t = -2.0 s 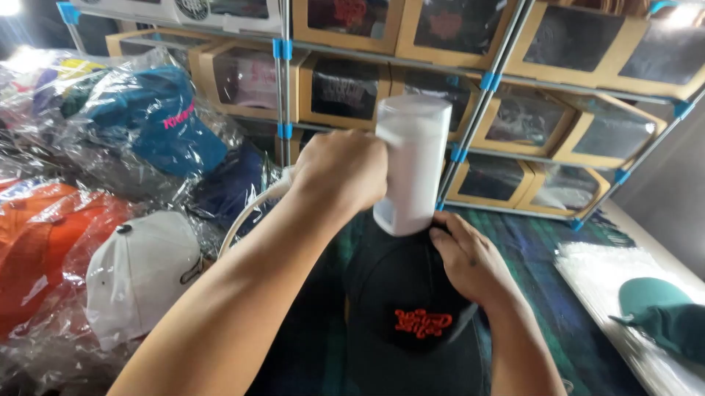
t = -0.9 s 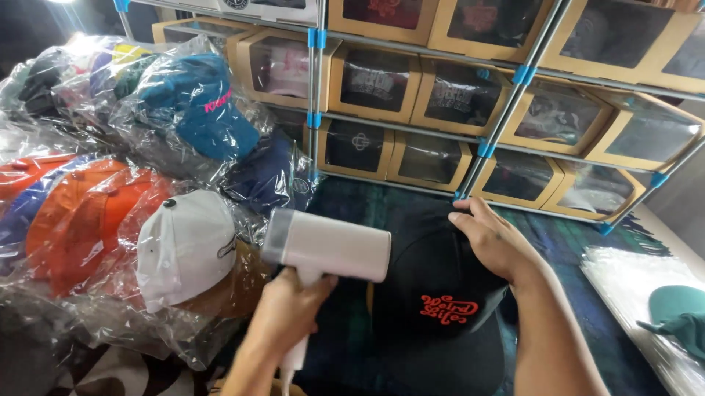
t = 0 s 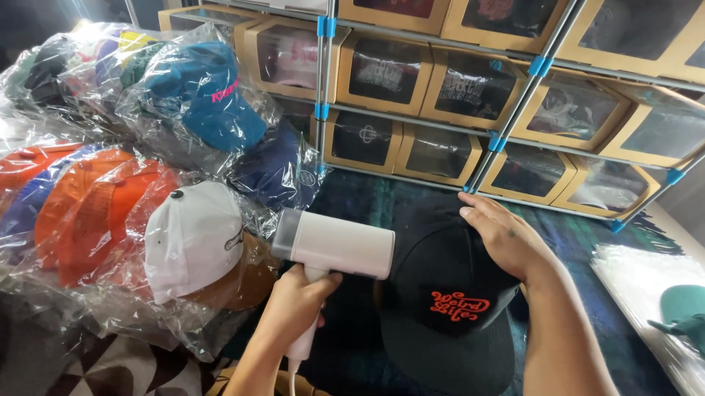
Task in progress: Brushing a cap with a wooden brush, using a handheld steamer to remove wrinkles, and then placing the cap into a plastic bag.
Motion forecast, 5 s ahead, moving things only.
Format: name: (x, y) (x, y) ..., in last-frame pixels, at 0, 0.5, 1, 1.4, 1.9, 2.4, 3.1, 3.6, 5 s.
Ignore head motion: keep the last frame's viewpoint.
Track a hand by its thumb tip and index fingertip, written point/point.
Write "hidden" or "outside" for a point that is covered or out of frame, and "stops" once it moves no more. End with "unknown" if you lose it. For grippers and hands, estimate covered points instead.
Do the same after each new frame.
white handheld steamer: (332, 249) (331, 248) (342, 212) (432, 153) (439, 153) (346, 206) (353, 201) (392, 160) (475, 144)
left hand: (337, 277)/(326, 286) (340, 280)/(326, 285) (345, 243)/(318, 240) (392, 158)/(385, 160) (398, 159)/(392, 158) (343, 239)/(332, 236) (347, 228)/(339, 232) (372, 182)/(368, 181) (440, 147)/(435, 141)
right hand: (467, 208)/(459, 193) (464, 211)/(458, 199) (463, 211)/(456, 199) (480, 212)/(464, 200) (486, 216)/(472, 201) (478, 215)/(469, 200) (479, 214)/(467, 201) (494, 214)/(475, 195) (481, 250)/(472, 220)

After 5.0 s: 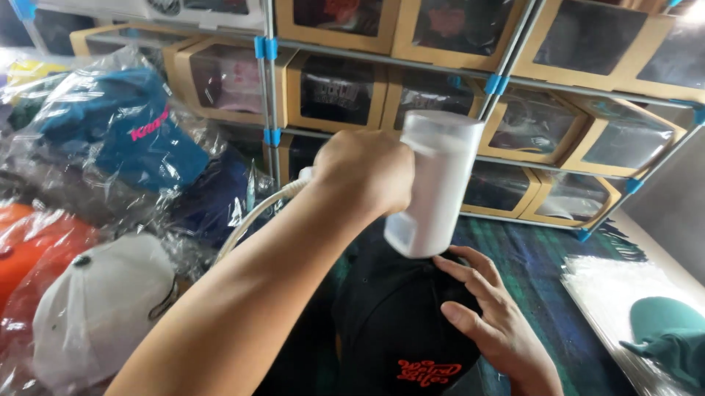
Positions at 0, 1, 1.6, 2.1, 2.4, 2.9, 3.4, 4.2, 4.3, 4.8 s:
white handheld steamer: (431, 185) (392, 177) (281, 303) (277, 316) (295, 253) (268, 383) (616, 350) (564, 288) (550, 270) (599, 375)
left hand: (391, 190)/(387, 181) (360, 192)/(354, 181) (279, 339)/(271, 346) (274, 353)/(271, 350) (287, 303)/(264, 296) outside (452, 363)/(450, 368) (409, 246)/(405, 230) stops
right hand: (445, 304)/(435, 263) (448, 300)/(437, 260) (418, 287)/(417, 245) (411, 281)/(410, 243) (408, 278)/(410, 250) outside outside (606, 372)/(589, 295) (588, 359)/(577, 280) outside/(621, 379)

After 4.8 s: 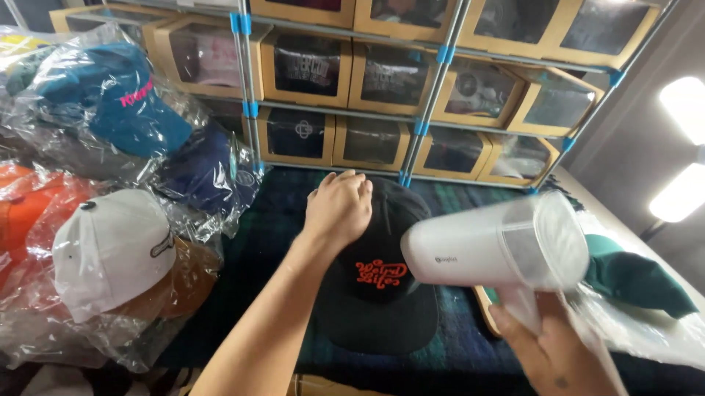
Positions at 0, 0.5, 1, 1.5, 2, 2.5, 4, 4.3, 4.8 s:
white handheld steamer: (496, 247) (448, 154) (430, 140) (458, 153) (489, 247) (485, 239) (467, 161) (414, 134) (440, 142)
left hand: (367, 184)/(364, 175) (376, 217)/(362, 193) (372, 174)/(375, 182) (387, 179)/(383, 176) (391, 175)/(382, 170) (389, 179)/(380, 170) (358, 183)/(358, 154) (361, 190)/(354, 161) (362, 189)/(352, 148)
right hand: (497, 306)/(512, 250) (472, 194)/(477, 171) (457, 172)/(463, 168) (478, 184)/(478, 178) (483, 278)/(478, 284) (487, 270)/(480, 277) (485, 198)/(490, 168) (444, 165)/(454, 149) (462, 167)/(465, 162)

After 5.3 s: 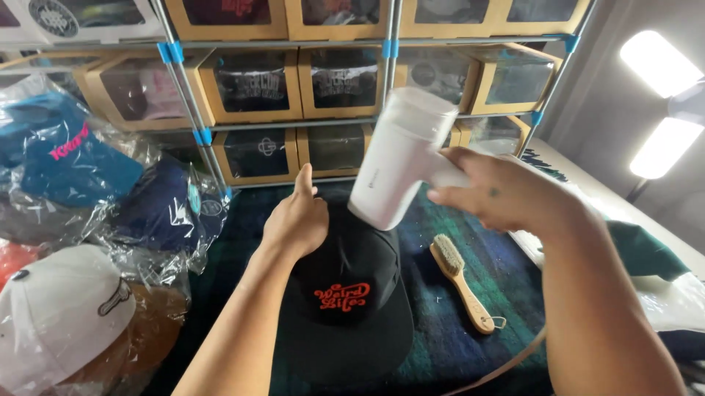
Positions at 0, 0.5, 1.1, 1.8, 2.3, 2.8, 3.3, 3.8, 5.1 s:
white handheld steamer: (403, 160) (464, 255) (447, 218) (450, 232) (400, 177) (451, 186) (361, 152) (442, 207) (457, 326)
left hand: (311, 200)/(302, 163) (317, 199)/(305, 165) (317, 200)/(308, 165) (315, 203)/(307, 169) (316, 201)/(309, 170) (326, 196)/(333, 192) (314, 192)/(334, 190) (338, 202)/(349, 195) (332, 196)/(344, 184)
right hand: (432, 193)/(437, 176) (471, 291)/(468, 296) (456, 245)/(452, 252) (464, 259)/(458, 264) (421, 195)/(424, 200) (472, 225)/(466, 211) (394, 172)/(405, 170) (456, 265)/(467, 222) (444, 363)/(455, 354)

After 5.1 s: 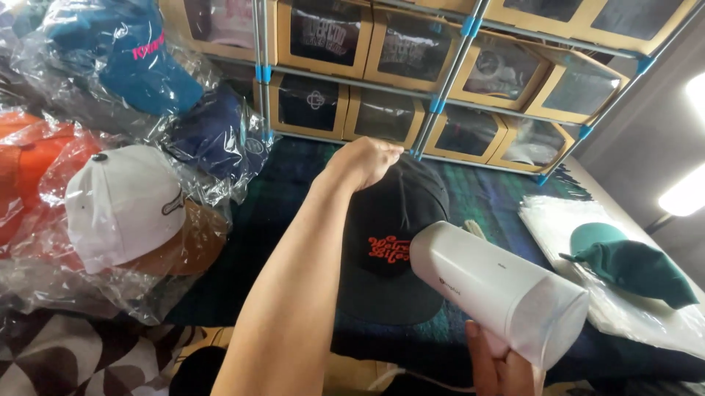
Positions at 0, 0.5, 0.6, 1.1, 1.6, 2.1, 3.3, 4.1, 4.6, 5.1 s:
white handheld steamer: (498, 295) (480, 177) (484, 199) (476, 302) (471, 169) (504, 285) hidden (422, 137) (337, 298) (384, 307)
left hand: (391, 158)/(401, 150) (386, 156)/(397, 148) (381, 156)/(396, 148) (390, 155)/(399, 149) (390, 171)/(403, 157) (402, 148)/(398, 147) unknown
right hand: (478, 324)/(491, 319) (472, 252)/(495, 223) (477, 267)/(506, 235) (439, 324)/(471, 316) (457, 231)/(480, 196) (476, 315)/(489, 296) (441, 247)/(421, 221) (407, 165)/(397, 156) (369, 168)/(382, 149) (370, 168)/(376, 145)

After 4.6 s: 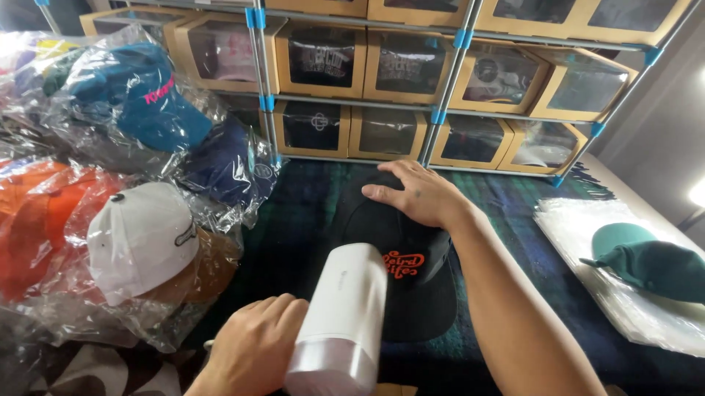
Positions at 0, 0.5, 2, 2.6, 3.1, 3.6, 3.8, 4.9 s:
white handheld steamer: (342, 319) (389, 327) (284, 238) (280, 225) (282, 235) (293, 265) (333, 188) (460, 314)
left hand: (303, 332)/(300, 325) (342, 340)/(336, 337) (299, 263)/(296, 276) (286, 242)/(285, 263) (293, 264)/(290, 268) (309, 299)/(300, 322) (345, 238)/(339, 224) outside/(438, 392)
right hand: (366, 189)/(381, 167) (367, 189)/(375, 164) (364, 186)/(372, 164) (364, 184)/(371, 166) (376, 175)/(378, 163) (377, 175)/(380, 163) (384, 172)/(381, 162) (443, 346)/(450, 323)

